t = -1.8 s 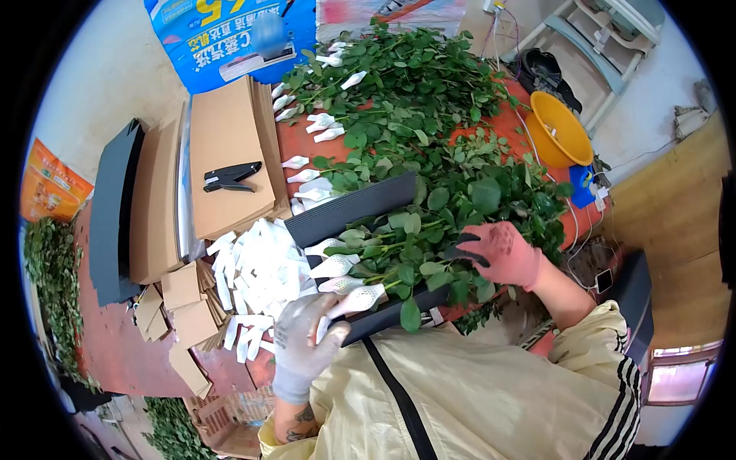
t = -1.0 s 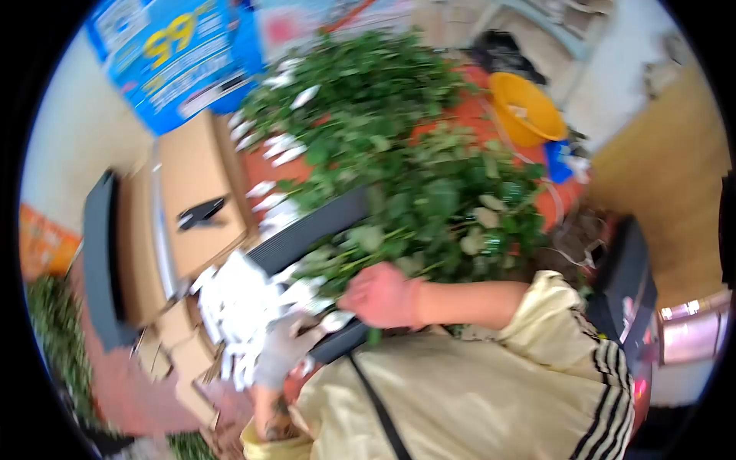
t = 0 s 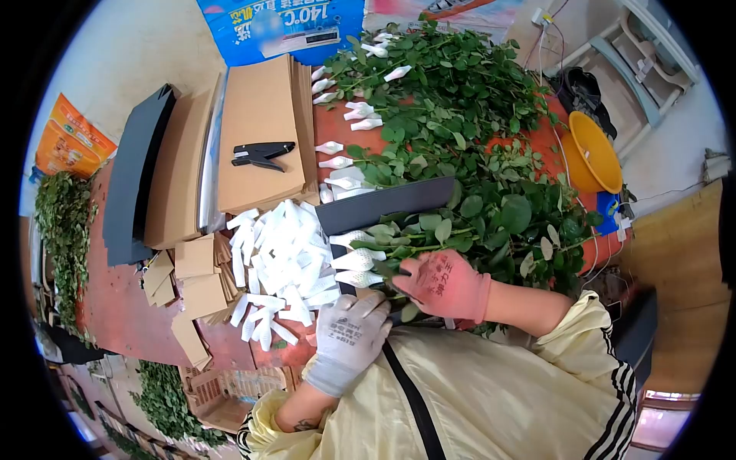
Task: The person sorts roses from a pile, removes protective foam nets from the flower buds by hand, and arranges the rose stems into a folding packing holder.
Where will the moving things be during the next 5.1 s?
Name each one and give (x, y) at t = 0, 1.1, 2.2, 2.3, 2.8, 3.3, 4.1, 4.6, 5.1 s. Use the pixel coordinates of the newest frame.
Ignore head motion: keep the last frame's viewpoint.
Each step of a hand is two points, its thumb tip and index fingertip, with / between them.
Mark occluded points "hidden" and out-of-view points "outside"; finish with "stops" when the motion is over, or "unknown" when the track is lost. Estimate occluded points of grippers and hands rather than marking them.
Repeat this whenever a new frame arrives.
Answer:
white foam net: (359, 278) (371, 285) (367, 285) (365, 286) (267, 294) hidden hidden hidden hidden
left hand: (388, 326)/(387, 305) (386, 325)/(383, 314) (347, 295)/(344, 290) (350, 295)/(347, 289) (281, 298)/(276, 282) (396, 319)/(385, 289) (392, 319)/(383, 290) (342, 273)/(339, 267) (341, 278)/(336, 271)
right hand: (413, 295)/(405, 282) (407, 281)/(390, 271) (406, 275)/(392, 268) (406, 275)/(390, 268) (400, 275)/(400, 275) (404, 282)/(389, 260) (406, 270)/(387, 256) stops

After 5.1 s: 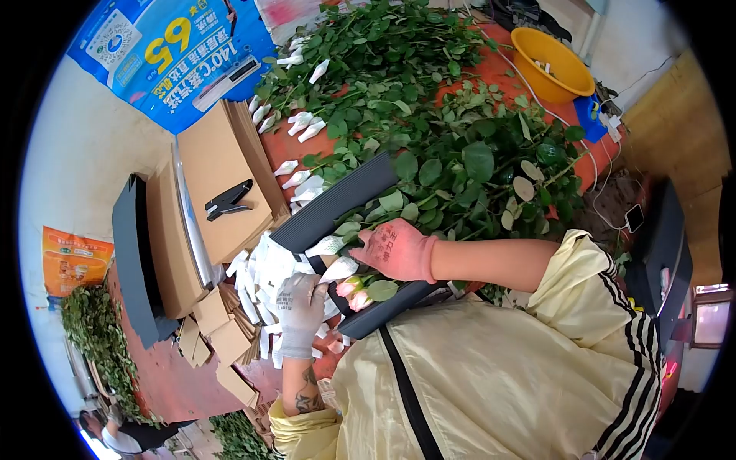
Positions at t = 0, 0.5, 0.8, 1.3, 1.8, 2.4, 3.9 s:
left hand: (323, 287)/(318, 282) (362, 316)/(347, 286) (376, 305)/(343, 272) (327, 284)/(321, 269) (310, 271)/(308, 265) (329, 286)/(319, 261) (396, 274)/(371, 263)
right hand: (376, 258)/(354, 251) (369, 256)/(355, 255) (377, 272)/(356, 257) (366, 247)/(347, 234) (367, 243)/(348, 231) (364, 241)/(343, 234) (334, 170)/(321, 144)

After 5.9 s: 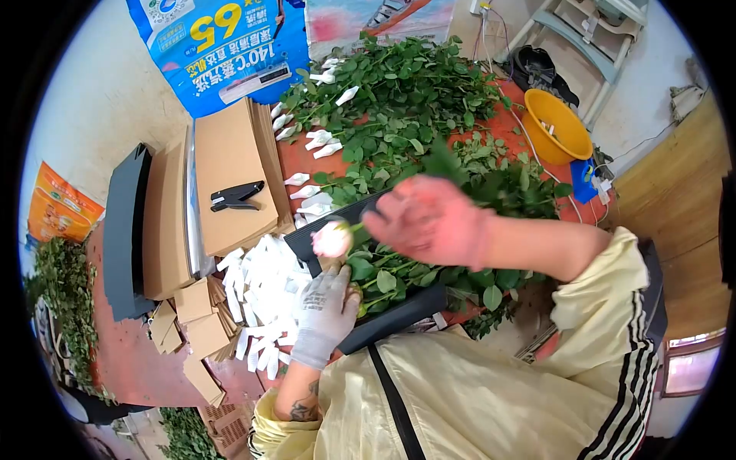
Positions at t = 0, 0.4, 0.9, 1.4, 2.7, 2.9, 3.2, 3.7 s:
pink rose with leafy stem: (340, 236) (334, 254) (334, 261) (336, 264) hidden hidden hidden hidden
rose with white netted bud: (348, 94) (348, 94) (348, 94) (348, 94) (351, 99) (351, 100) (345, 87) (360, 46)
left hand: (354, 296)/(343, 269) (368, 309)/(349, 278) (384, 318)/(352, 282) (359, 308)/(345, 281) (362, 300)/(343, 265) stops
right hand: (409, 193)/(412, 199) (373, 251)/(357, 242) (374, 252)/(351, 246) (375, 252)/(352, 248) (344, 97)/(341, 93) (363, 92)/(363, 89) (364, 80)/(359, 75) (380, 40)/(377, 28)

